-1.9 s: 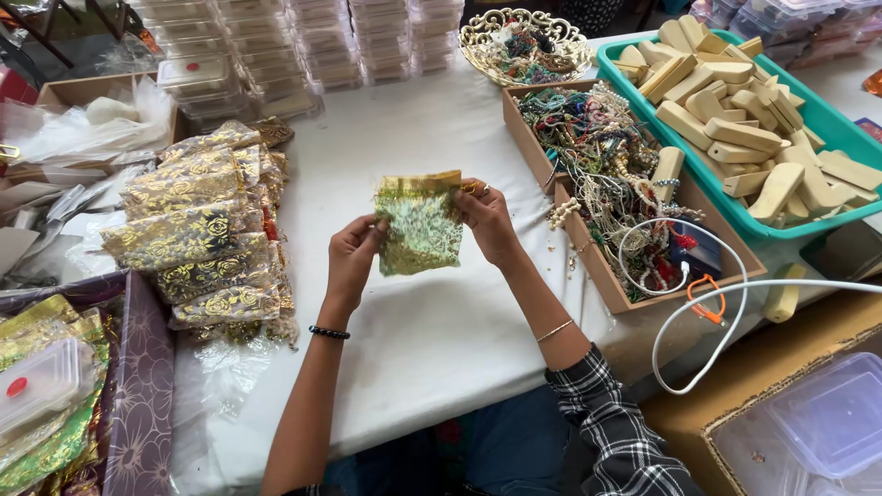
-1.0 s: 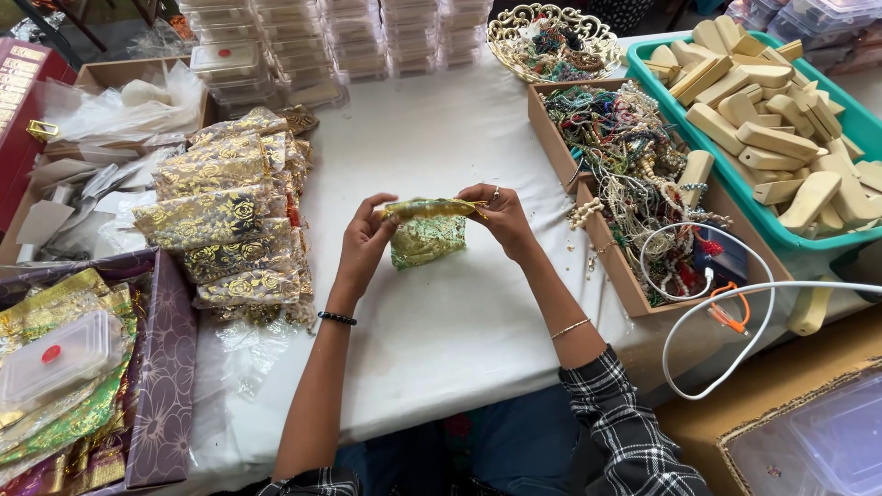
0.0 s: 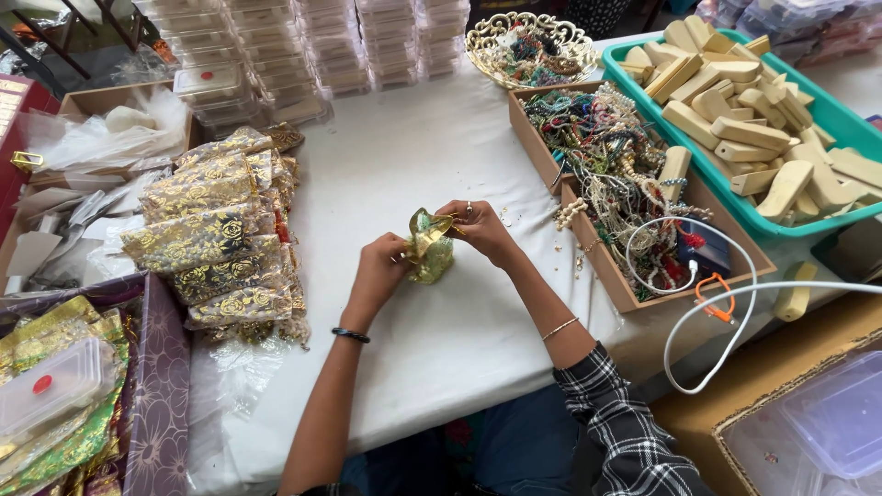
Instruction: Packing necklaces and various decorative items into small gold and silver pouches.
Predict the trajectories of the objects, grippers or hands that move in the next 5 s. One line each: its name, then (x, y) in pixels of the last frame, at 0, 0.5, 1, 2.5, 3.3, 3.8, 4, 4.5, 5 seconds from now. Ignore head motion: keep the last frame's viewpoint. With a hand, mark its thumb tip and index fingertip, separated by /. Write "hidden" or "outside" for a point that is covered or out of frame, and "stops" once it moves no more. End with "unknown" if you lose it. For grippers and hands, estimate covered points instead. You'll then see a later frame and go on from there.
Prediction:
small green and gold pouch: (430, 245) (420, 233) (419, 252) (428, 269) (411, 248) (360, 210) (308, 192) (174, 213) (171, 211)
left hand: (418, 259)/(416, 250) (396, 240)/(398, 237) (379, 236)/(386, 223) (420, 301)/(414, 269) (392, 252)/(409, 247) (363, 220)/(367, 206) (321, 207)/(316, 192) (198, 262)/(194, 257) (294, 241)/(309, 244)
right hand: (440, 230)/(434, 221) (449, 216)/(445, 210) (447, 218)/(440, 210) (457, 263)/(431, 274) (423, 230)/(416, 212) (392, 205)/(377, 200) (339, 198)/(330, 188) (200, 209)/(204, 183) (15, 471)/(10, 448)

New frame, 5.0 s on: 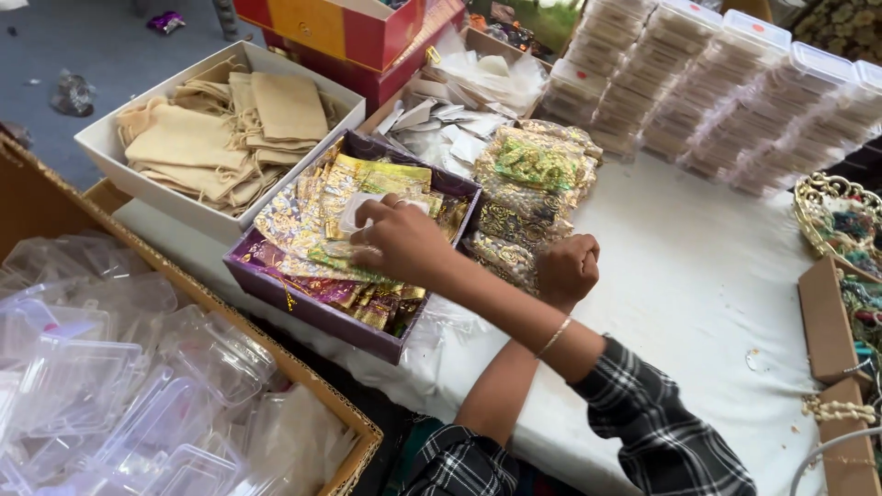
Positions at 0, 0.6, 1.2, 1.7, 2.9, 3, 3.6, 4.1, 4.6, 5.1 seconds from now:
white and gold pouch: (328, 242) (345, 187) (613, 276) (645, 297) (640, 297) (640, 295) (638, 296) (620, 299) (614, 295) (620, 292)
dark bead necklace: hidden hidden hidden hidden hidden hidden outside (877, 319) (751, 316) (716, 322)
left hand: (582, 249)/(591, 261) (583, 249)/(589, 258) (574, 228)/(608, 225) (605, 305)/(619, 284) (638, 346)/(636, 334) (638, 344)/(635, 332) (639, 336)/(631, 333) (634, 326)/(629, 330) (627, 312)/(624, 315) (626, 317)/(637, 319)
right hand: (351, 263)/(352, 245) (389, 156)/(385, 151) (676, 242)/(676, 242) (758, 296)/(756, 286) outside outside outside outside (818, 275)/(796, 270) (767, 285)/(753, 277)

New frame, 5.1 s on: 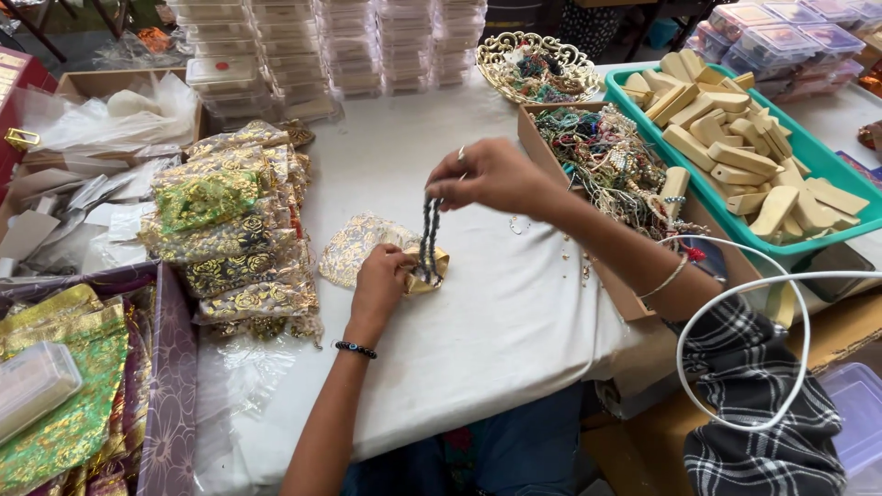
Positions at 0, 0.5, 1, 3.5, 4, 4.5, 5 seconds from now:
white and gold pouch: (378, 252) (373, 258) (377, 254) (393, 269) stops
dark bead necklace: (429, 241) (423, 274) (422, 267) hidden hidden hidden hidden
gold and pearl necklace: hidden hidden hidden (509, 156) (449, 244) (463, 276) (466, 235)
left hand: (401, 265)/(410, 259) (404, 266)/(407, 242) (404, 275)/(414, 242) (425, 269)/(430, 240) (432, 291)/(433, 249) (441, 301)/(435, 235) (444, 305)/(432, 239)
right hand: (436, 190)/(430, 186) (426, 255)/(414, 242) (476, 271)/(437, 270) outside (478, 174)/(477, 173) (481, 297)/(474, 262) (476, 223)/(470, 207)

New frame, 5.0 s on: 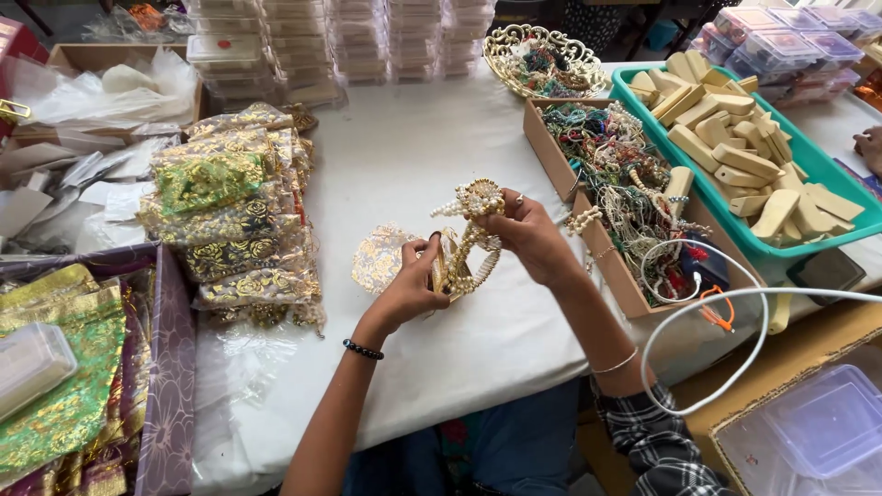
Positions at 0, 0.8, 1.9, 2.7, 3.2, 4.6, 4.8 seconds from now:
white and gold pouch: (394, 260) (393, 262) (397, 250) (402, 249) stops
dark bead necklace: hidden hidden (375, 228) (392, 228) (395, 217) stops
gold and pearl necklace: (473, 231) (448, 270) (411, 255) hidden hidden hidden hidden
left hand: (446, 302)/(435, 234) (449, 296)/(440, 235) (462, 294)/(480, 283) (446, 262)/(442, 263) (443, 265)/(445, 260) (438, 272)/(439, 254) (454, 272)/(444, 242)
right hand: (484, 220)/(477, 203) (461, 277)/(466, 252) (452, 290)/(455, 285) (458, 296)/(458, 291) (429, 291)/(421, 272) (420, 293)/(408, 274) (424, 299)/(418, 275)

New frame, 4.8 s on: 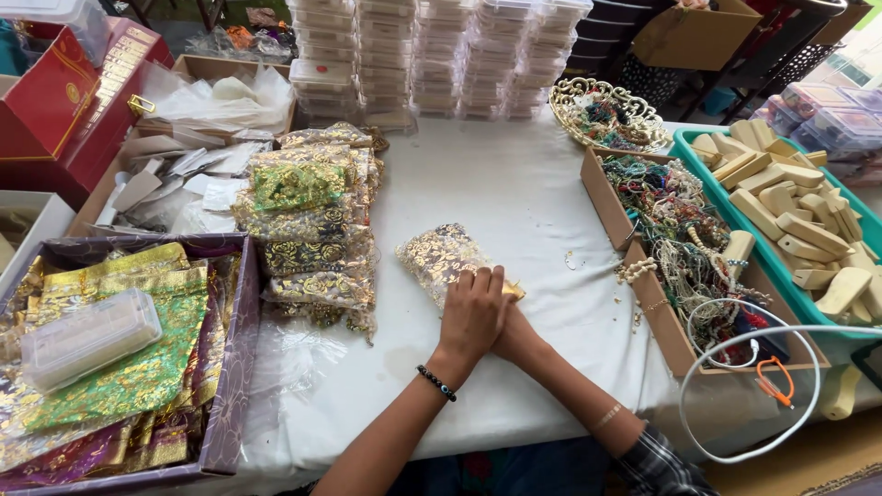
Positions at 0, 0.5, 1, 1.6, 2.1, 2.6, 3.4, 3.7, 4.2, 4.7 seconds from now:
white and gold pouch: (453, 266) (465, 273) (467, 274) (494, 247) (479, 236) (479, 241) (487, 270) (505, 272) (497, 284) (366, 206)
dark bead necklace: (449, 236) (456, 237) (462, 237) (526, 296) (492, 211) (496, 224) hidden hidden hidden hidden
gold and pearl necklace: hidden hidden hidden (479, 296) (461, 210) hidden hidden hidden hidden hidden
left hand: (503, 299)/(496, 269) (463, 279)/(469, 267) (454, 313)/(462, 305) (451, 196)/(449, 186) (437, 263)/(444, 256) (452, 268)/(455, 257) (455, 253)/(445, 241) (488, 283)/(487, 259) (484, 277)/(478, 288) (339, 205)/(335, 204)
right hand: (467, 323)/(463, 298) (472, 322)/(464, 301) (518, 286)/(506, 275) (547, 199)/(543, 179) (517, 268)/(514, 260) (512, 269)/(512, 258) (517, 252)/(513, 253) (518, 261)/(515, 257) (519, 277)/(513, 252) (403, 202)/(398, 195)

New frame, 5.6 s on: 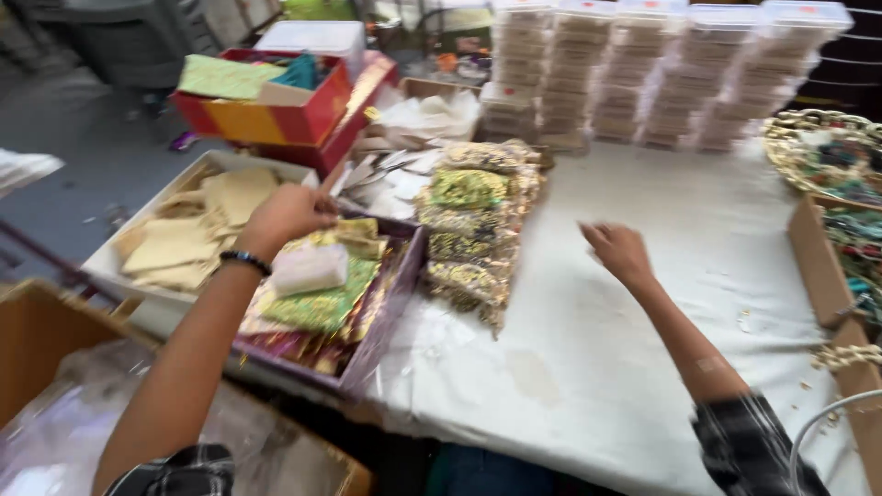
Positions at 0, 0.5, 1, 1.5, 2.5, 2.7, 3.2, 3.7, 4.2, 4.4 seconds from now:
green pouch with gold rose print: (324, 296) (335, 293) (338, 261) (607, 300) (640, 291) (627, 294) (641, 290) (602, 299) stops
white pearl necklace: hidden hidden hidden hidden hidden hidden outside (704, 216) (592, 289) (583, 288)
left hand: (341, 227)/(333, 212) (381, 260)/(348, 255) (352, 211)/(347, 216) (610, 346)/(623, 343) (626, 350)/(622, 339) (610, 353)/(611, 341) (623, 342)/(617, 334) (634, 260)/(655, 258) (585, 254)/(599, 253) (590, 260)/(603, 266)
right hand: (581, 226)/(591, 243) (596, 288)/(597, 284) (598, 290)/(596, 287) (695, 270)/(678, 264) outside outside outside (747, 186)/(730, 165) (584, 338)/(608, 305) (591, 379)/(603, 349)

